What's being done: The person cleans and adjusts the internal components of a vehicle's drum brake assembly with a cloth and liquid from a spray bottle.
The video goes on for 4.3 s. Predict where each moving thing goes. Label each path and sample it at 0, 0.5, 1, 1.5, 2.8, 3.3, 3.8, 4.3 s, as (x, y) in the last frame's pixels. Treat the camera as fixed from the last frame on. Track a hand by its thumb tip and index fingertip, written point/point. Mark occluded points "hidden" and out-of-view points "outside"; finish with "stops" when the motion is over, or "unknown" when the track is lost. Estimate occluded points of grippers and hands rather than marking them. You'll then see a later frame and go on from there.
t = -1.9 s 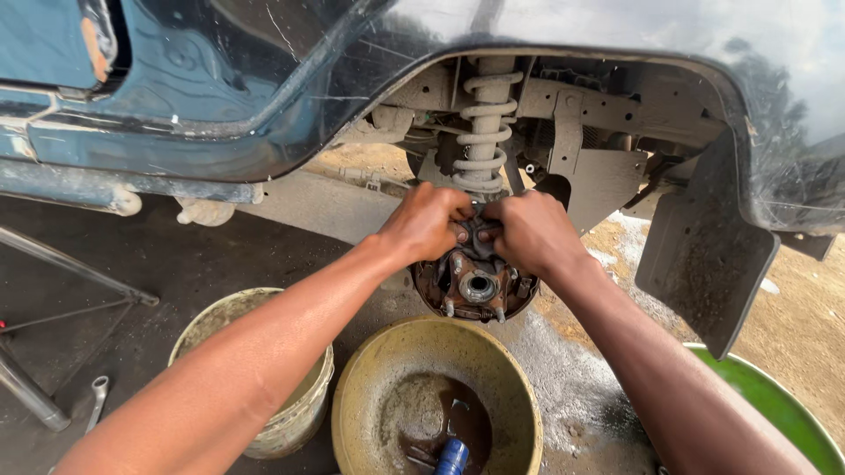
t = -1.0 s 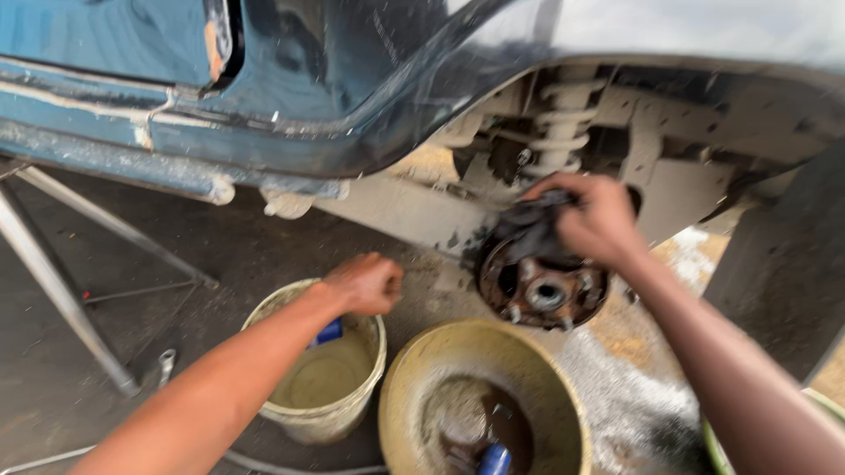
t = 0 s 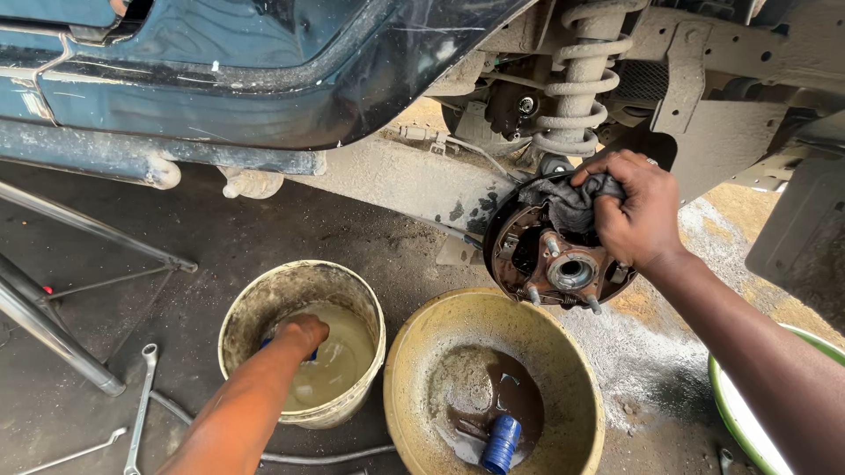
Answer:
dark grey cloth: (570, 202) (570, 197) (564, 198) (575, 201) (580, 205) (565, 199) (553, 197) (563, 198)
blue plastic bottle: (293, 350) (343, 365) (363, 288) (504, 215) (560, 156) (551, 157) (546, 139) (550, 156)
left hand: (295, 355)/(310, 346) (334, 370)/(336, 356) (365, 284)/(356, 271) (501, 204)/(488, 144) (535, 192)/(557, 171) (534, 192)/(557, 175) (532, 185)/(547, 170) (525, 184)/(552, 182)
right hand: (614, 195)/(584, 184) (610, 193)/(586, 175) (602, 189)/(579, 174) (628, 197)/(609, 165) (611, 204)/(589, 178) (586, 201)/(568, 181) (575, 199)/(564, 182) (581, 211)/(570, 198)

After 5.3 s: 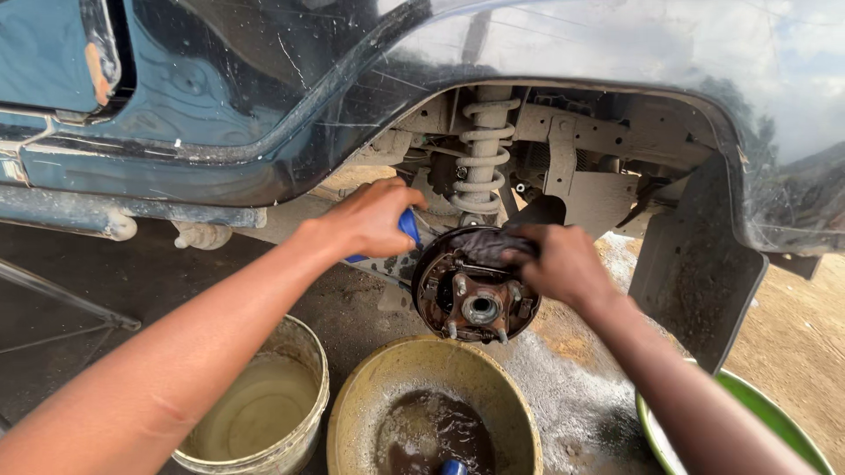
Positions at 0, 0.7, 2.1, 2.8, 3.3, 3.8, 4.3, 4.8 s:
dark grey cloth: (491, 247) (498, 248) (448, 234) (427, 264) (396, 272) (410, 299) (402, 316) (423, 288)
blue plastic bottle: (389, 234) (258, 431) stops
left hand: (396, 237)/(418, 206) (371, 271)/(386, 273) (441, 251)/(442, 237) (422, 279)/(412, 266) (411, 312)/(399, 307) (375, 277)/(382, 269) (365, 281)/(376, 273) (363, 278)/(367, 271)
right hand: (506, 252)/(511, 236) (503, 249)/(494, 241) (461, 239)/(466, 223) (451, 263)/(445, 263) (419, 311)/(427, 302) (425, 303)/(427, 290) (417, 297)/(422, 294) (402, 328)/(413, 309)

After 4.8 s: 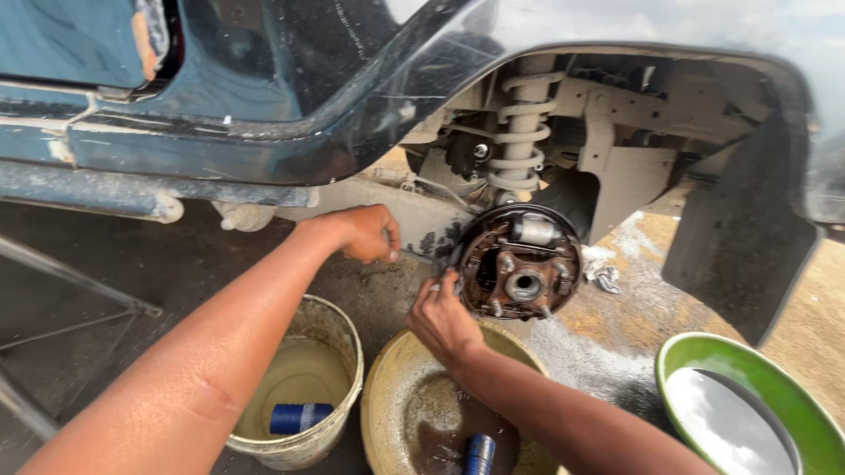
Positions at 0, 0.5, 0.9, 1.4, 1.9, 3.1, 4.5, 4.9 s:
dark grey cloth: (453, 272) (441, 261) (430, 251) (437, 237) (426, 278) (500, 329) (488, 325) (501, 331)
left hand: (394, 262)/(395, 255) (401, 263)/(403, 254) (437, 305)/(439, 261) (448, 254)/(453, 230) (425, 296)/(441, 270) (463, 363)/(457, 355) (401, 340)/(460, 313) (432, 354)/(487, 315)
right hand: (433, 312)/(444, 292) (464, 235)/(475, 244) (440, 273)/(457, 282) (473, 240)/(469, 243) (452, 282)/(460, 300) (516, 356)/(540, 364) (500, 346)/(494, 337) (506, 346)/(508, 349)

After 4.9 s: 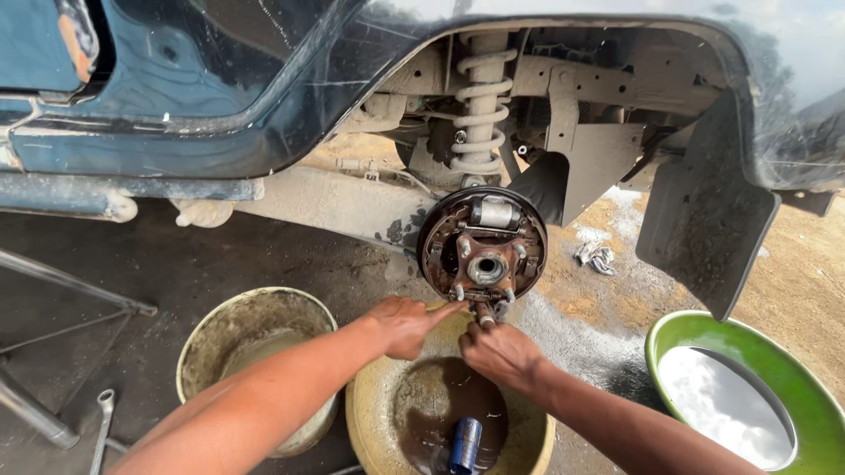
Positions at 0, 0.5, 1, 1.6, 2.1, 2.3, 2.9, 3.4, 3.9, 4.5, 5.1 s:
dark grey cloth: (477, 317) (472, 311) (440, 335) (424, 345) (452, 335) (437, 349) (497, 322) (538, 266) (534, 298) (546, 272) (540, 278)
left hand: (402, 342)/(458, 301) (428, 349)/(452, 299) (403, 339)/(448, 292) (414, 341)/(448, 293) (425, 353)/(453, 297) (410, 343)/(454, 292) (416, 345)/(471, 315) (407, 224)/(410, 228) (439, 214)/(432, 221) (429, 222)/(431, 222) (420, 229)/(445, 192)
right hand: (482, 331)/(486, 334) (496, 333)/(493, 329) (484, 332)/(474, 321) (473, 341)/(459, 334) (483, 338)/(477, 333) (479, 340)/(463, 331) (551, 309)/(520, 311) (553, 245)/(544, 231) (539, 247)/(539, 239) (520, 209)/(522, 205) (521, 213)/(527, 213)

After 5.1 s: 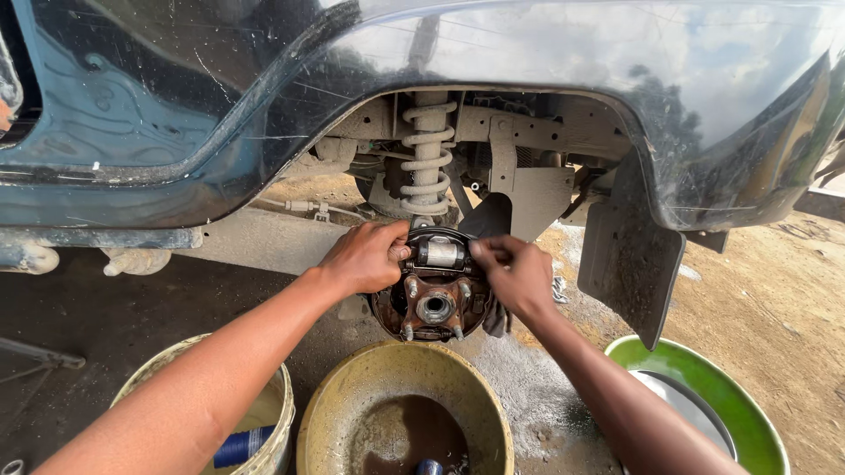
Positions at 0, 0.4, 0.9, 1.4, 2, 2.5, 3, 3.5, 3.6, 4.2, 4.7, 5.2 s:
dark grey cloth: (498, 311) (492, 333) (487, 321) (502, 293) (497, 317) (498, 321) (498, 301) (502, 307) (499, 304) (479, 331) (497, 307) (490, 334)
left hand: (382, 266)/(406, 230) (381, 270)/(402, 244) (383, 270)/(408, 228) (387, 268)/(408, 247) (389, 270)/(406, 251) (385, 269)/(409, 229) (384, 268)/(407, 241) (386, 269)/(408, 240) (387, 269)/(409, 242) (392, 262)/(412, 229) (387, 267)/(410, 237) (386, 271)/(409, 229)
right hand: (478, 249)/(484, 249) (480, 245)/(483, 247) (483, 249)/(487, 263) (469, 242)/(473, 243) (484, 256)/(487, 263) (489, 258)/(500, 263) (496, 266)/(495, 262) (497, 260)/(491, 256) (492, 255)/(489, 253) (498, 290)/(502, 295) (498, 264)/(501, 272) (497, 279)/(498, 284)

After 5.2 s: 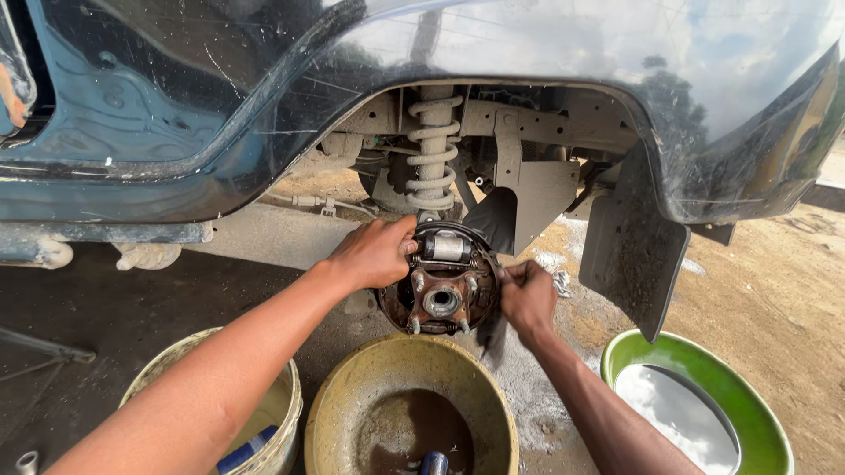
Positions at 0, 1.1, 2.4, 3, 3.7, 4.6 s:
dark grey cloth: (495, 327) (474, 347) (491, 314) (472, 342) (492, 307) (458, 232)
right hand: (501, 272)/(502, 278) (500, 295)/(499, 293) (505, 273)/(505, 277) (500, 311)/(489, 306) (504, 275)/(497, 270) (473, 227)/(460, 222)

